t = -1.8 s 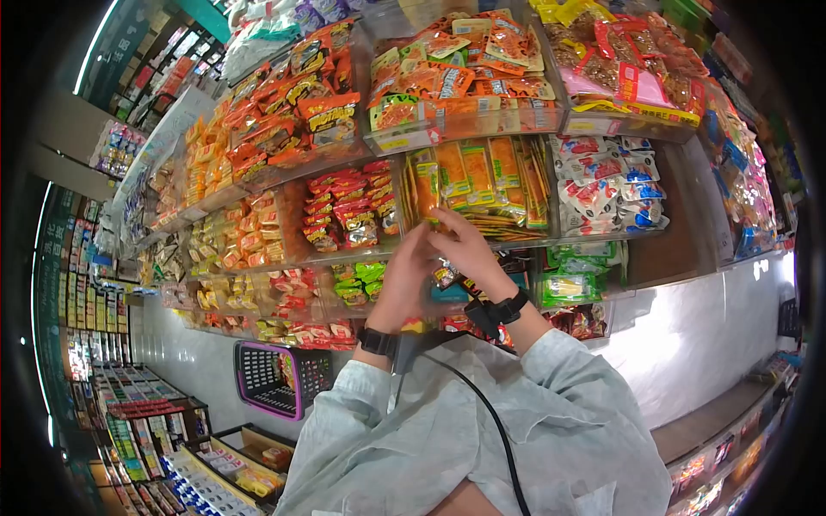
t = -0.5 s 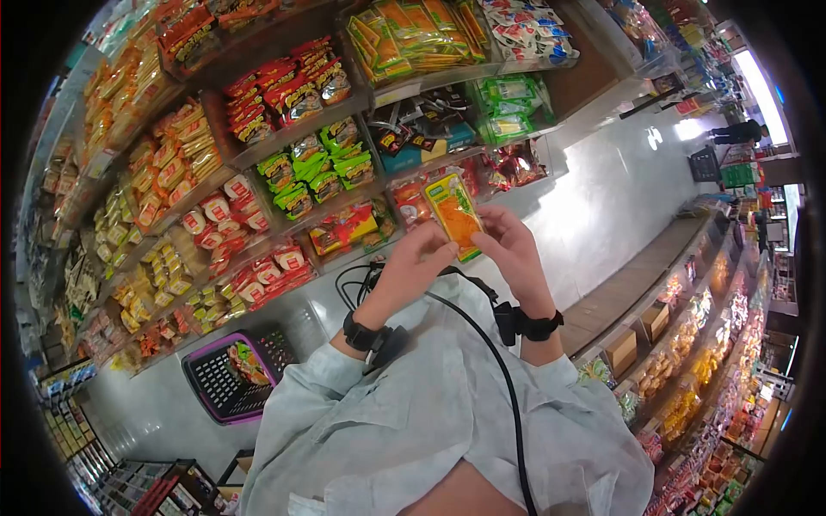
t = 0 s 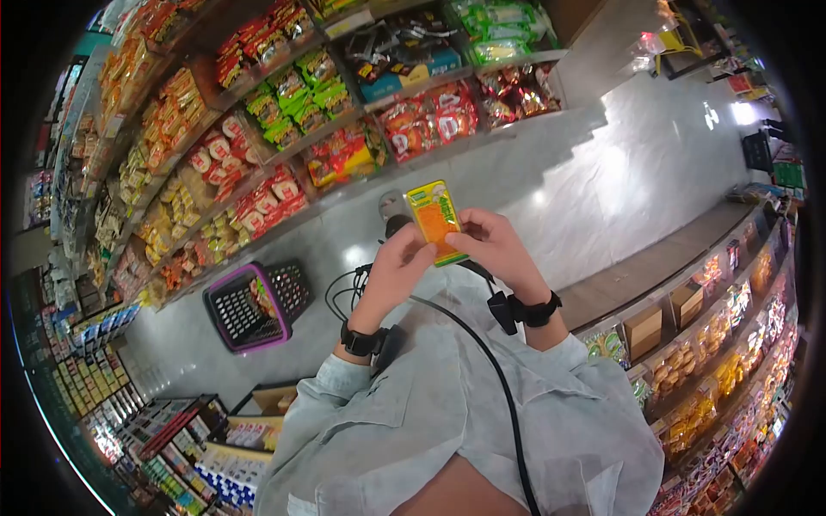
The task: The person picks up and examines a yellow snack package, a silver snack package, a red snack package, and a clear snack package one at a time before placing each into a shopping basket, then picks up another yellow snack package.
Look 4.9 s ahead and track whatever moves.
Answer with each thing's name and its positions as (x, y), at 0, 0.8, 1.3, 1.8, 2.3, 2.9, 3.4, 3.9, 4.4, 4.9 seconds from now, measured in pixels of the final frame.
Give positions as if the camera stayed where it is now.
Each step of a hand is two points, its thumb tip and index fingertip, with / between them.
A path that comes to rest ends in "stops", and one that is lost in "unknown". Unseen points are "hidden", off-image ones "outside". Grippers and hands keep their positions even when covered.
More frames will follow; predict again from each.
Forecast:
yellow snack package: (435, 223) (309, 307) (237, 316) (182, 285) (164, 309) (204, 386) (225, 414) (188, 379) (159, 365) hidden
left hand: (433, 249)/(433, 242) (317, 326)/(316, 319) (242, 331)/(244, 329) (190, 288)/(195, 293) (174, 316)/(176, 319) (217, 393)/(221, 393) (234, 416)/(238, 417) (194, 384)/(198, 383) (167, 365)/(169, 370) (176, 383)/(176, 380)
right hand: (451, 237)/(447, 228) (318, 313)/(317, 294) (238, 313)/(250, 319) (177, 281)/(186, 287) (160, 309)/(163, 316) (202, 391)/(206, 393) (222, 417)/(229, 417) (184, 381)/(192, 383) (155, 366)/(161, 368) (158, 363)/(161, 362)

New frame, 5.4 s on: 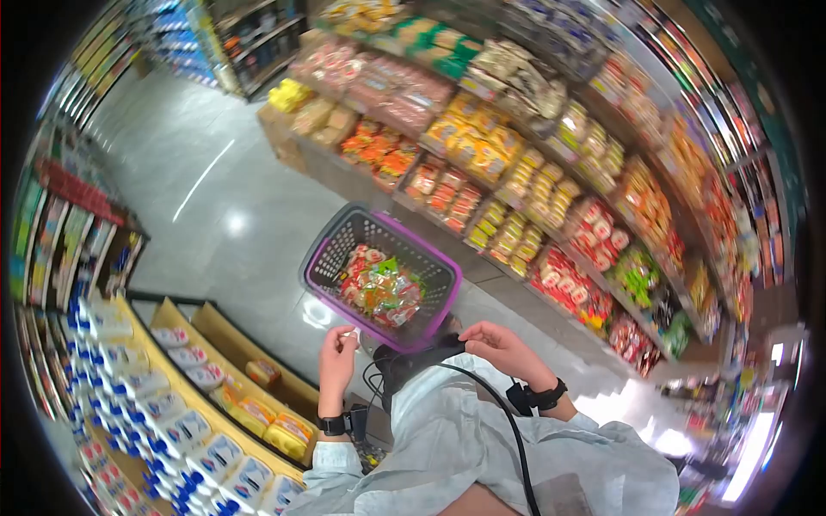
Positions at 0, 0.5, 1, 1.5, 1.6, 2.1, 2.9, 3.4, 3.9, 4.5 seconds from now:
yellow snack package: hidden hidden hidden hidden hidden hidden hidden hidden (702, 326) (670, 397)
left hand: (354, 335)/(353, 331) (513, 353)/(512, 350) (622, 407)/(622, 398) (642, 360)/(640, 354) (657, 350)/(656, 345) (676, 330)/(675, 324) (690, 340)/(686, 335) (690, 347)/(687, 341) (678, 351)/(677, 338) (671, 399)/(665, 399)
right hand: (468, 345)/(462, 340) (581, 387)/(575, 381) (634, 414)/(630, 409) (661, 380)/(658, 376) (669, 369)/(666, 364) (685, 342)/(684, 338) (706, 319)/(708, 313) (713, 327)/(713, 322) (701, 347)/(703, 340) (673, 394)/(673, 387)

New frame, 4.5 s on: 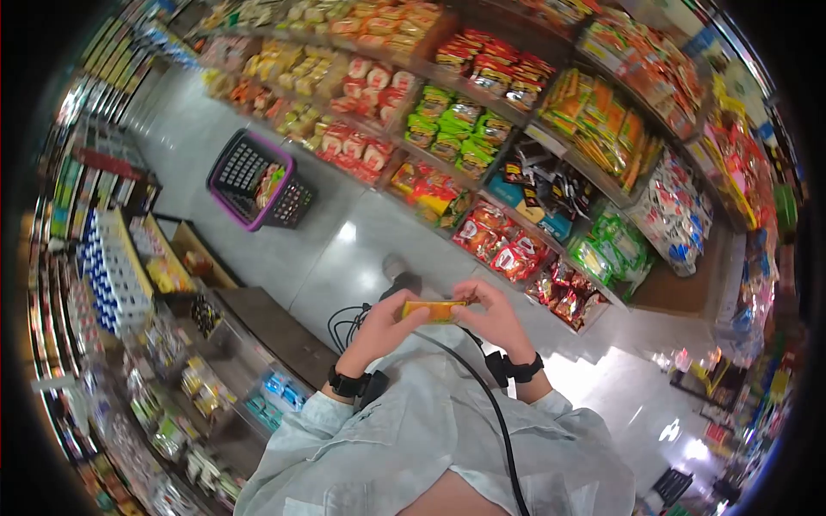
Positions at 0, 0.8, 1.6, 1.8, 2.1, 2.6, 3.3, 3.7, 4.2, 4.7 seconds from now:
yellow snack package: (435, 311) (279, 265) (211, 192) (214, 179) (214, 172) (208, 175) (190, 167) (189, 162) (178, 142) hidden
left hand: (425, 312)/(421, 309) (274, 272)/(272, 266) (206, 199)/(207, 195) (206, 184)/(209, 181) (206, 175)/(209, 174) (198, 179)/(202, 177) (182, 173)/(185, 171) (183, 169)/(185, 169) (166, 155)/(171, 155) (178, 155)/(185, 153)
right hand: (455, 310)/(455, 293) (292, 260)/(287, 257) (221, 181)/(220, 181) (226, 169)/(226, 170) (226, 162)/(226, 162) (218, 166)/(220, 166) (200, 157)/(200, 156) (195, 153)/(195, 153) (188, 132)/(194, 126) (203, 131)/(205, 132)

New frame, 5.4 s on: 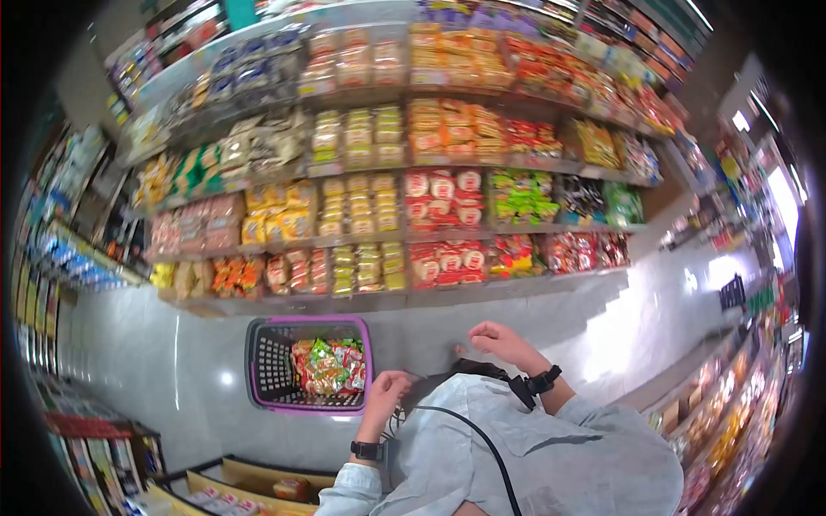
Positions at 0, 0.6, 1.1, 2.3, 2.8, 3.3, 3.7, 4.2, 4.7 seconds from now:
yellow snack package: hidden hidden hidden (627, 158) (662, 167) (662, 225) (665, 238) (676, 259) (676, 294)
left hand: (402, 378)/(405, 376) (567, 340)/(565, 339) (632, 315)/(627, 312) (635, 170)/(625, 166) (663, 183)/(660, 171) (656, 221)/(654, 217) (661, 232)/(657, 233) (674, 251)/(670, 252) (677, 294)/(672, 293)
right hand: (474, 340)/(470, 336) (620, 348)/(615, 346) (640, 340)/(636, 340) (672, 248)/(669, 247) (674, 226)/(672, 225) (663, 229)/(657, 230) (667, 239)/(664, 240) (678, 265)/(672, 266) (681, 299)/(674, 301)

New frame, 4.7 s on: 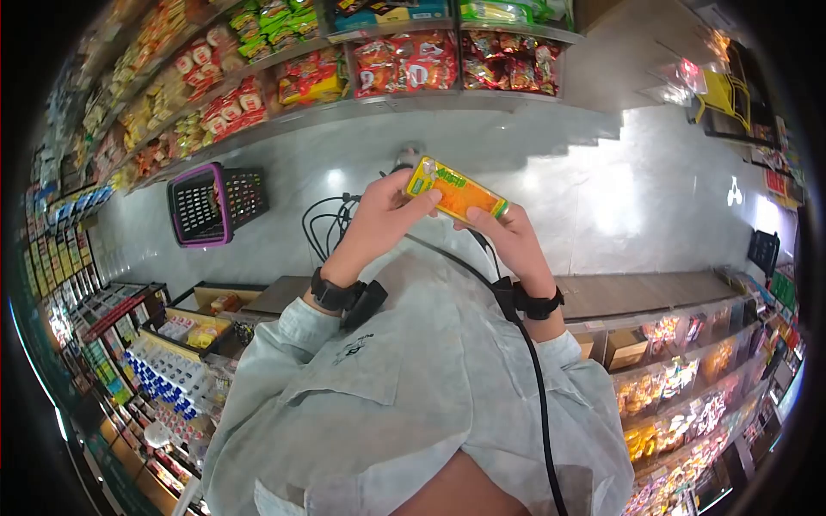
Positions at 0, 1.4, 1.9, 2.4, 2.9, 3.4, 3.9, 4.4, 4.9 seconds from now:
yellow snack package: (456, 193) (167, 183) (156, 174) (155, 209) (148, 268) (146, 277) (121, 257) hidden hidden
left hand: (436, 195)/(439, 187) (165, 185)/(174, 182) (156, 176)/(162, 172) (151, 213)/(158, 207) (147, 272)/(152, 265) (146, 279)/(150, 274) (120, 262)/(126, 252) (121, 251)/(125, 242) (145, 258)/(150, 248)
right hand: (470, 211)/(456, 205) (162, 179)/(170, 182) (153, 166)/(159, 165) (154, 201)/(158, 199) (143, 264)/(148, 262) (141, 273)/(145, 271) (114, 242)/(123, 243) (116, 238)/(123, 240) (140, 250)/(147, 246)

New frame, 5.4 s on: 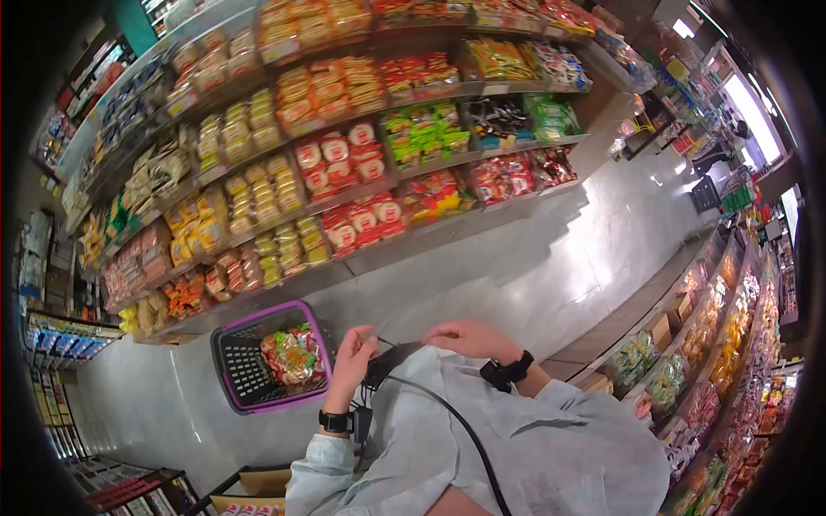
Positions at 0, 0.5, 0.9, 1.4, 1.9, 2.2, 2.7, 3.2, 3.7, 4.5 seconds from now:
yellow snack package: hidden hidden hidden hidden hidden hidden (541, 51) (538, 131) (577, 163) (589, 253)
left hand: (374, 340)/(372, 329) (533, 284)/(526, 293) (546, 214)/(538, 222) (520, 152)/(513, 159) (539, 105)/(540, 109) (540, 113)/(542, 114) (539, 101)/(536, 106) (501, 136)/(509, 140) (574, 162)/(573, 166) (592, 255)/(586, 263)
right hand: (435, 342)/(427, 340) (566, 284)/(558, 284) (579, 235)/(573, 235) (564, 154)/(559, 154) (546, 76)/(541, 69) (541, 74)/(537, 64) (557, 71)/(550, 61) (558, 122)/(551, 119) (583, 153)/(576, 148) (588, 238)/(581, 236)

